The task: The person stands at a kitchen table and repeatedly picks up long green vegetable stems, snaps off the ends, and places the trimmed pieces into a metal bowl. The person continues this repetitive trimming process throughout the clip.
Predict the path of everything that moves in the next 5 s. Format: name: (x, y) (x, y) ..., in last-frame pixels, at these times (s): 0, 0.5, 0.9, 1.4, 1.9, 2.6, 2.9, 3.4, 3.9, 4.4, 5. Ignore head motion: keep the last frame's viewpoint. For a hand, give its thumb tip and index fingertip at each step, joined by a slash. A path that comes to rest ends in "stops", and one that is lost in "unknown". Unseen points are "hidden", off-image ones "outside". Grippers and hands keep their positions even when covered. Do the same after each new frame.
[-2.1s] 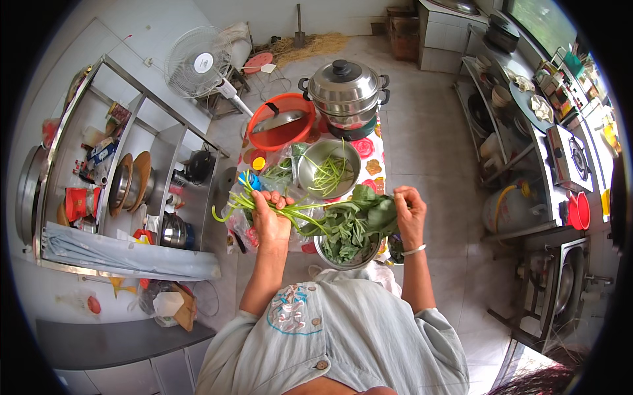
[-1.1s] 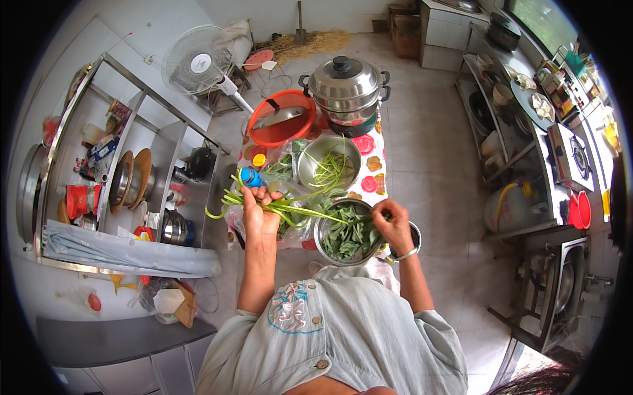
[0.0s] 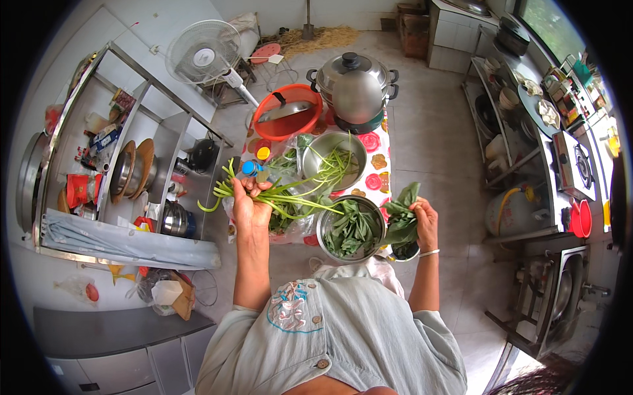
bunch of long green stems: (265, 197) (279, 190) (267, 192) (249, 186) (261, 192) (202, 237) (194, 249) (215, 215) (307, 195) (326, 201) (298, 210)
handful of green leaves: (402, 215) (366, 201) (354, 224) (373, 227) (337, 235) (316, 205) (273, 200) (268, 201) stops
single green stem: hidden hidden hidden hidden hidden hidden hidden hidden hidden (357, 189) (370, 195)
left hand: (230, 179)/(244, 185) (245, 166)/(260, 176) (235, 175)/(248, 180) (211, 174)/(224, 180) (228, 174)/(242, 181) (174, 247)/(182, 243) (171, 257)/(177, 254) (204, 206)/(212, 205) (325, 199)/(328, 197) (344, 202)/(349, 197) (311, 203)/(314, 201)
right hand: (417, 204)/(412, 209) (354, 208)/(354, 198) (365, 207)/(360, 210) (387, 206)/(384, 212) (327, 218)/(325, 208) (335, 192)/(330, 197) (277, 184)/(278, 183) (306, 198)/(305, 197) (334, 195)/(332, 188) (360, 190)/(350, 190) (387, 179)/(379, 180)

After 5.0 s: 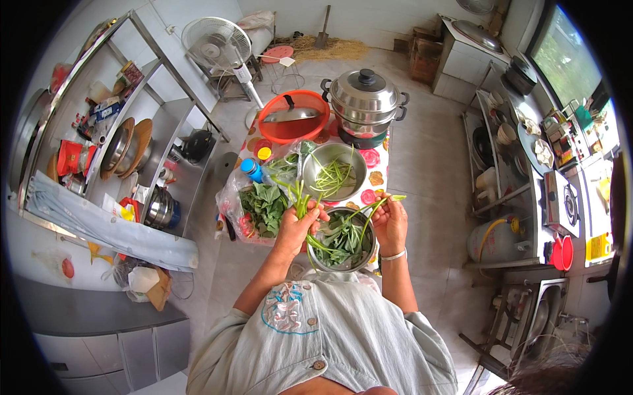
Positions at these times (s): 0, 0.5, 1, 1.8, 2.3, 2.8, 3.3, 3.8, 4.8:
bunch of long green stems: (304, 215) (273, 219) (294, 215) (293, 216) (308, 224) (277, 226) (260, 222) (282, 222) (320, 224)
single green stem: (374, 209) (339, 174) hidden hidden hidden hidden hidden hidden hidden
single green stem: hidden hidden hidden (320, 217) (320, 221) (366, 202) (346, 166) hidden hidden
left hand: (318, 210)/(321, 208) (288, 211)/(292, 207) (316, 215)/(314, 214) (312, 212)/(316, 210) (323, 223)/(315, 223) (290, 230)/(289, 228) (271, 223)/(276, 225) (294, 222)/(295, 224) (335, 228)/(334, 221)
right hand: (391, 197)/(384, 196) (354, 170)/(351, 173) (310, 209)/(308, 201) (337, 215)/(330, 219) (325, 225)/(325, 231) (377, 194)/(371, 190) (352, 162)/(358, 166) (356, 208)/(354, 208) (368, 215)/(369, 219)

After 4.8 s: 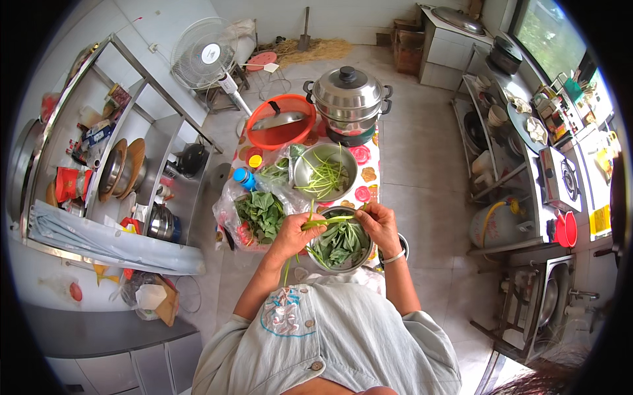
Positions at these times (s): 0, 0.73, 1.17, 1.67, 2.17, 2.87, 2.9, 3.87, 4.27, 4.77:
bunch of long green stems: (311, 225) (311, 223) (312, 221) (289, 214) (300, 223) (305, 220) (305, 220) (295, 220) (304, 221) (312, 230)
left hand: (325, 228)/(324, 221) (328, 224)/(317, 223) (330, 220)/(323, 218) (295, 198)/(294, 202) (316, 211)/(312, 213) (324, 219)/(320, 218) (324, 218)/(320, 217) (303, 206)/(306, 208) (317, 215)/(318, 216) (326, 232)/(328, 229)
right hand: (358, 212)/(360, 216) (362, 205)/(354, 207) (342, 214)/(338, 221) (363, 220)/(362, 224) (379, 226)/(380, 215) (355, 229)/(354, 226) (354, 230)/(353, 228) (375, 227)/(377, 227) (358, 221)/(360, 219) (349, 201)/(348, 205)

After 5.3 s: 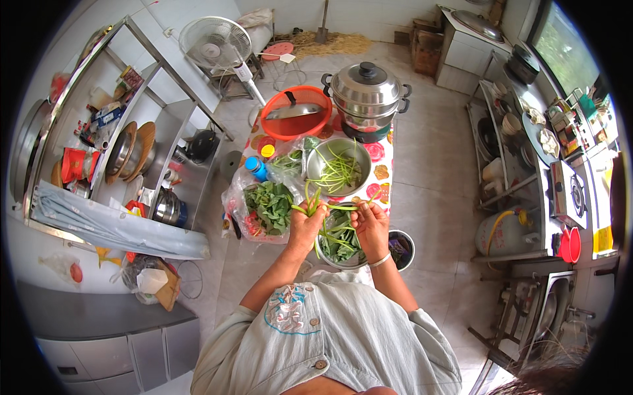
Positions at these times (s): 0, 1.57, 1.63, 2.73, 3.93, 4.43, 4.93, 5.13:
bunch of long green stems: (312, 212) (320, 214) (319, 214) (298, 203) (287, 210) (265, 206) (306, 209) (314, 208)
single green stem: (344, 208) (334, 210) (333, 210) (331, 208) (352, 211) (338, 167) hidden hidden
left hand: (326, 210)/(326, 208) (334, 213)/(334, 210) (331, 213)/(332, 210) (312, 198)/(312, 197) (298, 204)/(300, 204) (279, 200)/(281, 199) (323, 210)/(323, 201) (330, 211)/(331, 196)
right hand: (365, 204)/(359, 205) (343, 219)/(342, 214) (342, 220)/(343, 215) (357, 214)/(358, 209) (385, 202)/(381, 201) (352, 170)/(360, 154) (328, 215)/(327, 201) (338, 214)/(337, 208)

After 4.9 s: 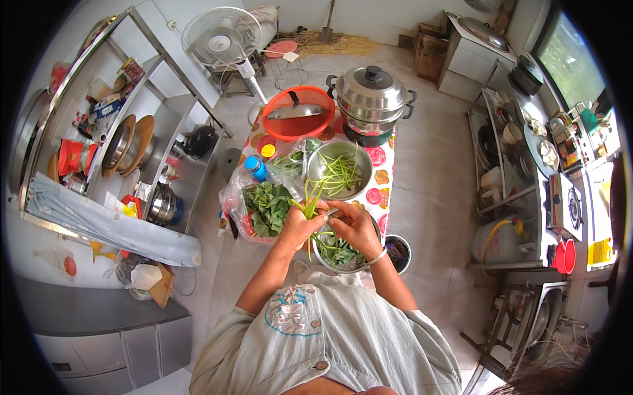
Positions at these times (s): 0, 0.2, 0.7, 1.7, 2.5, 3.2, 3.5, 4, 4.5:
bunch of long green stems: (309, 214) (318, 213) (324, 214) (334, 225) (331, 223) (322, 219) (312, 215) (333, 227) (334, 230)
left hand: (326, 216)/(326, 207) (334, 218)/(335, 202) (346, 217)/(346, 213) (350, 231)/(347, 226) (342, 223)/(343, 218) (337, 215)/(339, 213) (325, 211)/(328, 205) (342, 229)/(346, 225) (344, 237)/(343, 229)
right hand: (331, 221)/(330, 207) (341, 221)/(340, 214) (351, 220)/(352, 217) (359, 222)/(357, 224) (359, 217)/(356, 218) (358, 216)/(357, 221) (391, 207)/(391, 208) (359, 225)/(356, 223) (357, 232)/(357, 237)

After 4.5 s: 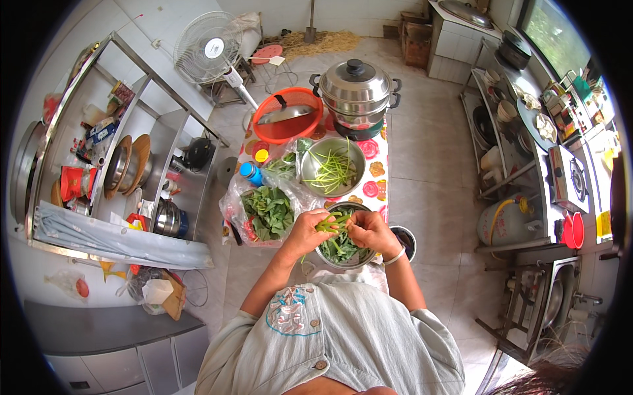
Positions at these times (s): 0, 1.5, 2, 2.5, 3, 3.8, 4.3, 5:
bunch of long green stems: (325, 226) (297, 187) (283, 204) (267, 231) (256, 241) (221, 229) (257, 213) (369, 229)
left hand: (337, 232)/(335, 224) (301, 169)/(299, 171) (285, 185)/(290, 187) (256, 205)/(264, 209) (241, 213)/(249, 216) (212, 217)/(225, 215) (262, 205)/(275, 205) (376, 232)/(378, 219)
right hand: (349, 226)/(349, 231) (411, 253)/(409, 255) (405, 265)/(403, 265) (404, 242)/(401, 233) (402, 245)/(404, 239) (320, 189)/(320, 187) (331, 187)/(332, 180) (396, 217)/(393, 216)

